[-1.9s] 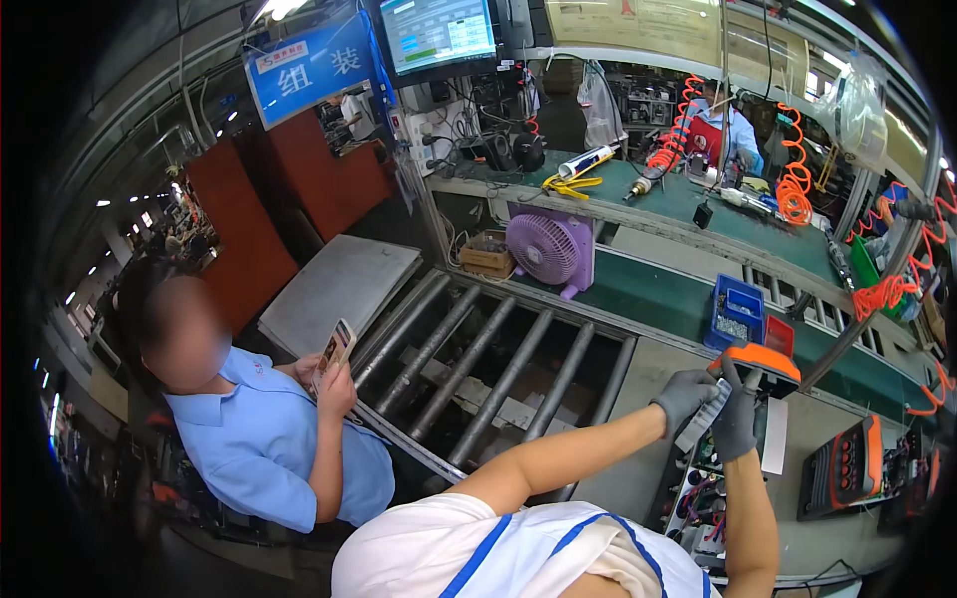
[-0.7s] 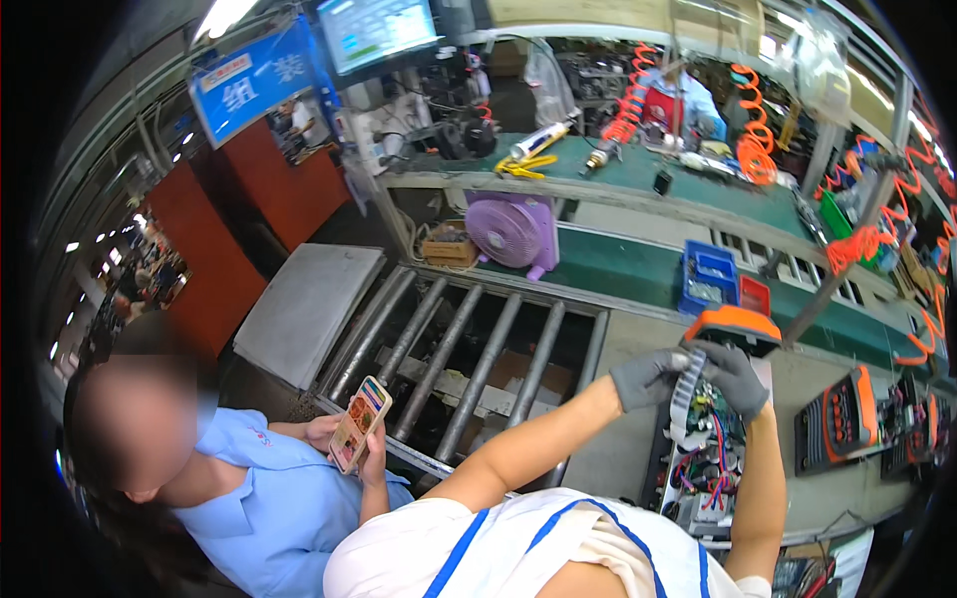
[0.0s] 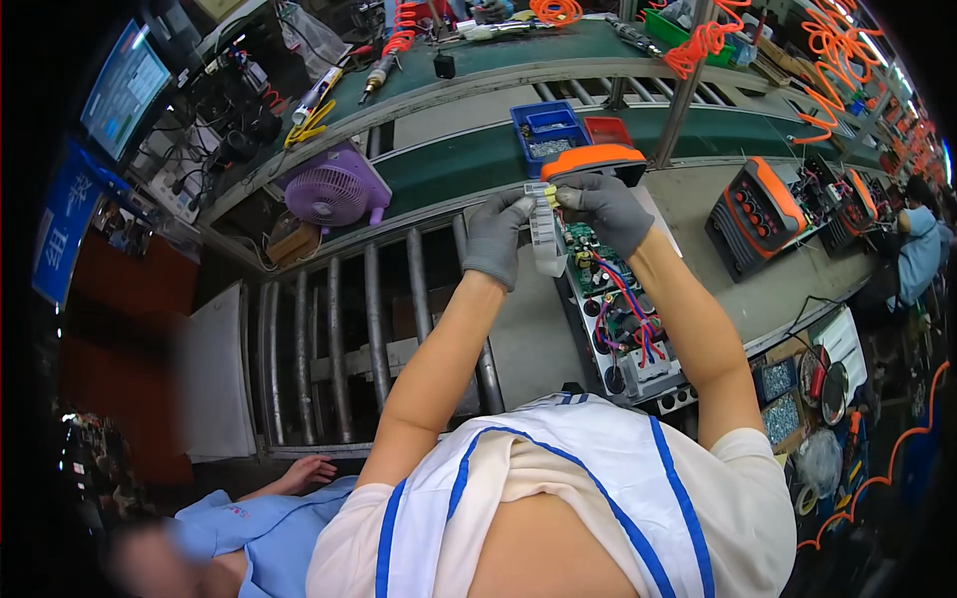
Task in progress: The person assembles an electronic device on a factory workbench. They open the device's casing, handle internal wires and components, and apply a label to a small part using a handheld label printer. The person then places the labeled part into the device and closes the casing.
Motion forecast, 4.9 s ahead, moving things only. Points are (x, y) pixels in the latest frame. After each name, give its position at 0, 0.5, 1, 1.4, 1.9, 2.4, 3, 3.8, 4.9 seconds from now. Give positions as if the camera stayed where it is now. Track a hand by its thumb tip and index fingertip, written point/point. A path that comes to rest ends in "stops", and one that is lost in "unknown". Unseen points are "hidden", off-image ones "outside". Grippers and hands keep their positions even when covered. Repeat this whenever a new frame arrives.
white label strip: (544, 229) (549, 205) (552, 156) (500, 55) outside (488, 5) (795, 296) (762, 416) (770, 446)
left hand: (526, 200)/(530, 194) (535, 181)/(537, 174) (540, 127)/(544, 121) (489, 25)/(493, 24) outside outside (824, 254)/(824, 250) (768, 403)/(769, 405) (785, 435)/(783, 432)
right hand: (565, 192)/(553, 189) (564, 196)/(553, 189) (564, 136)/(552, 133) (526, 3)/(528, 0) outside outside (811, 325)/(825, 290) (779, 436)/(784, 423) (790, 454)/(799, 435)

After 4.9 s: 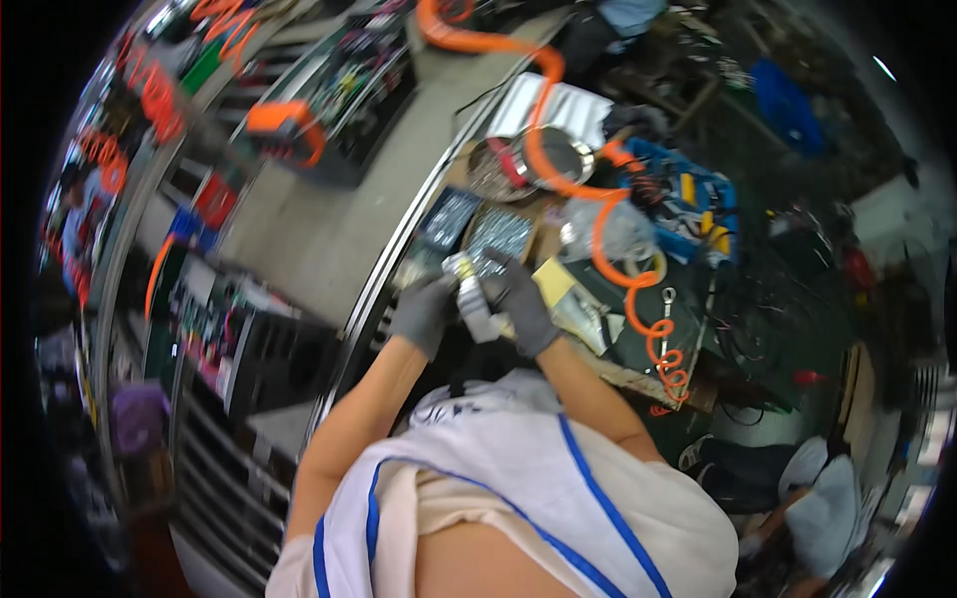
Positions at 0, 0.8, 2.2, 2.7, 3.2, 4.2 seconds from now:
white label strip: (471, 295) (525, 292) (563, 299) stops
small white sticker: hidden hidden (438, 286) (265, 361) (257, 362) hidden
left hand: (454, 279)/(461, 274) (515, 271)/(520, 275) (333, 374)/(329, 362) (241, 392)/(233, 385) (242, 387)/(234, 383) (228, 388)/(232, 385)
right hand: (483, 288)/(484, 256) (534, 308)/(532, 286) (443, 289)/(436, 270) (268, 362)/(271, 345) (259, 361)/(267, 350) (279, 311)/(289, 310)

